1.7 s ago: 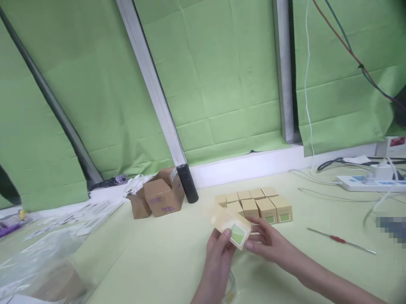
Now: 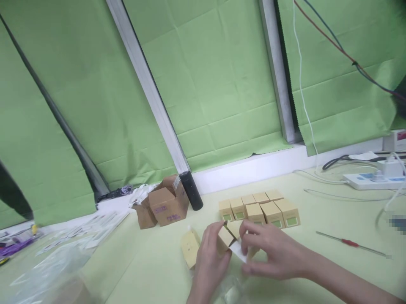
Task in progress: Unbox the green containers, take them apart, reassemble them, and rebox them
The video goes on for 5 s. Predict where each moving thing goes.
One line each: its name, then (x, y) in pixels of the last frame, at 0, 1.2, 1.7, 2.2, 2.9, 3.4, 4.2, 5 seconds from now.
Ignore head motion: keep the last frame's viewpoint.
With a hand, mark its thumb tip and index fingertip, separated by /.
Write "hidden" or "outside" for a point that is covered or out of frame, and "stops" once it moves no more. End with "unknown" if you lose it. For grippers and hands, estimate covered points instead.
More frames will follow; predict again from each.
small tan carton with green label: (231, 236) (221, 233) (218, 232) (200, 233) (178, 235) stops
small tan carton with green label: (255, 215) (255, 215) (255, 215) (255, 215) (255, 215) (255, 213) (236, 227) (207, 218)
green container with loop: hidden hidden hidden (253, 253) (242, 245) (261, 260) stops
clear plastic cap: hidden hidden hidden hidden (233, 255) (224, 266) hidden (223, 264)
left hand: (229, 248)/(225, 224) (223, 230)/(218, 227) (222, 230)/(227, 228) unknown
right hand: (243, 259)/(244, 253) (248, 247)/(228, 241) (246, 250)/(228, 250) (250, 261)/(241, 244) (242, 233)/(242, 243) (253, 236)/(249, 231) (241, 230)/(245, 230) (257, 215)/(257, 219)

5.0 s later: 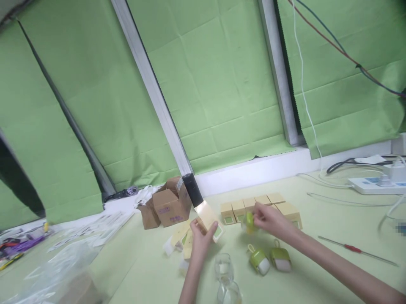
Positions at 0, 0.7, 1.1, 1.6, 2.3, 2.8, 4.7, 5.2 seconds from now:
small tan carton with green label: (208, 220) (222, 225) (223, 223) (188, 211) (192, 230) stops
small tan carton with green label: (273, 216) (273, 216) (273, 216) (266, 220) (255, 226) (239, 225) (214, 215) (214, 223)
small tan carton with green label: (290, 215) (290, 215) (290, 215) (290, 215) (290, 215) (290, 215) (290, 215) (282, 207)
green container with loop: (249, 220) hidden hidden (256, 238) stops
left hand: (217, 223)/(204, 219) (221, 218)/(226, 217) (224, 220)/(229, 222) (193, 213)/(188, 214) (253, 249)/(239, 218) (238, 241)/(229, 213) (215, 217)/(209, 214) (234, 222)/(223, 206)
right hand: (258, 217)/(258, 222) (245, 237)/(233, 238) (239, 239)/(229, 239) (263, 217)/(246, 209) (260, 240)/(251, 220) (248, 233)/(250, 235) (263, 218)/(249, 214) (289, 220)/(274, 205)

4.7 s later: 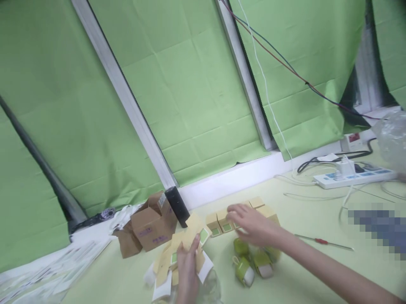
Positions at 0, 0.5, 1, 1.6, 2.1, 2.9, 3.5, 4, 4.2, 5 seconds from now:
small tan carton with green label: (197, 231) (195, 242) stops
small tan carton with green label: (269, 216) (261, 213) (228, 247) (226, 247) (209, 236) (204, 241) (213, 251) hidden hidden hidden
small tan carton with green label: (256, 203) (256, 203) (256, 203) (256, 203) (256, 203) (256, 203) (249, 205) (225, 229) (228, 234) (224, 230)
green container with loop: hidden hidden hidden (224, 243) (248, 205) (277, 230) stops
left hand: (199, 233)/(193, 230) (217, 236)/(206, 220) (229, 257)/(220, 224) (222, 256)/(220, 245) (215, 241)/(202, 229) (204, 232)/(208, 233) (214, 230)/(196, 211) (231, 243)/(227, 219) (233, 249)/(230, 223) (230, 245)/(222, 221)
right hand: (244, 228)/(231, 225) (268, 225)/(254, 212) (241, 245)/(220, 237) (238, 237)/(230, 242) (253, 200)/(253, 205) (235, 241)/(219, 239) (259, 212)/(250, 202) (236, 221)/(245, 224) (239, 227)/(235, 226) (257, 196)/(262, 199)

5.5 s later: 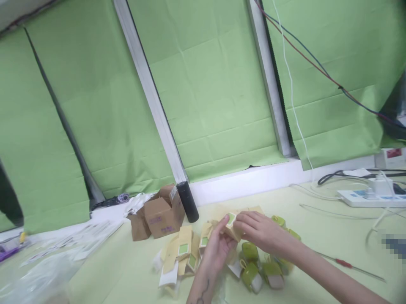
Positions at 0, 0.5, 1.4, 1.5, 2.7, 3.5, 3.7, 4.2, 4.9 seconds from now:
small tan carton with green label: (230, 223) (223, 214) (208, 231) stops
small tan carton with green label: (256, 211) (256, 211) (239, 226) (239, 228) (227, 233) (211, 210) (200, 209) (157, 231) (137, 248)
small tan carton with green label: (244, 218) (244, 218) hidden hidden hidden hidden hidden (231, 214) (322, 284)
green container with loop: hidden hidden hidden hidden (240, 216) (254, 226) (256, 228) (265, 233) (265, 233)
left hand: (229, 217)/(231, 220) (227, 217)/(229, 219) (244, 242)/(230, 205) (244, 244)/(233, 205) (229, 241)/(228, 222) (210, 213)/(213, 214) (195, 211)/(192, 210) (189, 215)/(174, 204) outside/(285, 260)
right hand: (248, 232)/(238, 232) (246, 238)/(233, 240) (251, 236)/(245, 218) (246, 236)/(240, 220) (252, 212)/(250, 216) (229, 226)/(218, 226) (224, 222)/(214, 219) (237, 221)/(236, 209) (309, 297)/(296, 265)

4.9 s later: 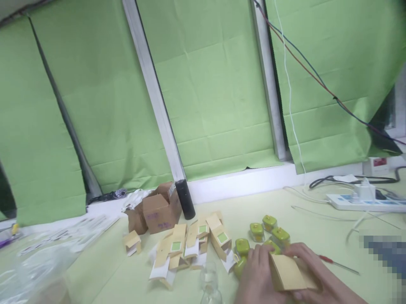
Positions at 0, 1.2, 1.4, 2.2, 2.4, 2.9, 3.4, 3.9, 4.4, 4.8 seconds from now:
small tan carton with green label: (284, 273) (291, 293) (298, 300) (263, 265) (264, 266) (235, 241) (246, 249) (243, 248) (242, 245) (235, 204)
green container with loop: hidden hidden hidden hidden (262, 252) (285, 208) (288, 221) (290, 225) stops
left hand: (294, 299)/(274, 254) outside/(281, 271) outside/(286, 265) (247, 270)/(260, 263) (249, 273)/(262, 257) (244, 247)/(219, 230) (240, 241)/(234, 234) (240, 240)/(241, 236) (235, 236)/(247, 240) (235, 200)/(239, 207)

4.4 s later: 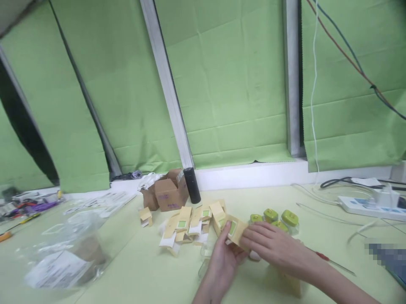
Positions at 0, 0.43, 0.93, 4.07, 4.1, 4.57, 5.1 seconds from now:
small tan carton with green label: (285, 279) (285, 279) (278, 269) (210, 172) (208, 172) (166, 186) (159, 220)
small tan carton with green label: (237, 231) (235, 197) (187, 202) (180, 218) (180, 218) (180, 218) hidden
small tan carton with green label: hidden hidden hidden hidden hidden (212, 209) (222, 201)
left hand: (232, 224)/(243, 228) (235, 192)/(238, 199) (192, 205)/(182, 193) (221, 171)/(218, 172) (218, 170)/(212, 171) (174, 185)/(171, 185) (176, 194)/(174, 189)
right hand: (256, 241)/(238, 241) (265, 215)/(245, 214) (286, 242)/(290, 249) unknown

